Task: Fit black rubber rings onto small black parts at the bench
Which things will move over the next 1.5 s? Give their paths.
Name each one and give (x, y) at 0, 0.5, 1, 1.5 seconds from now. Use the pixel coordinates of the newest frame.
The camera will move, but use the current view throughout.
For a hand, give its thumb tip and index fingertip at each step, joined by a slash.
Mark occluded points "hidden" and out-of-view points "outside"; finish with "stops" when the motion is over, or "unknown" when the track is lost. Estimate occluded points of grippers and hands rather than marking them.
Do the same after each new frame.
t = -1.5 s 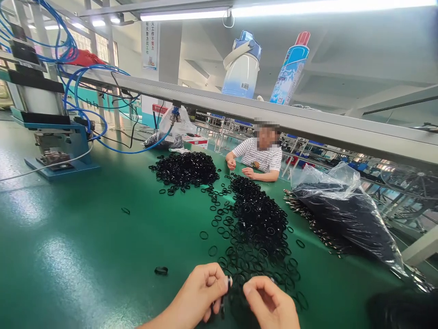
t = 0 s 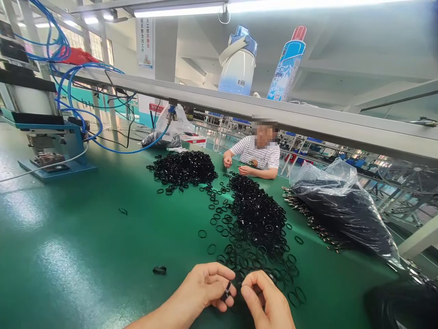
black rubber ring: (240, 281) (238, 286) (236, 292) hidden
left hand: (234, 281)/(235, 279) (233, 284)/(230, 292) (223, 293)/(227, 300) (224, 271)/(228, 270)

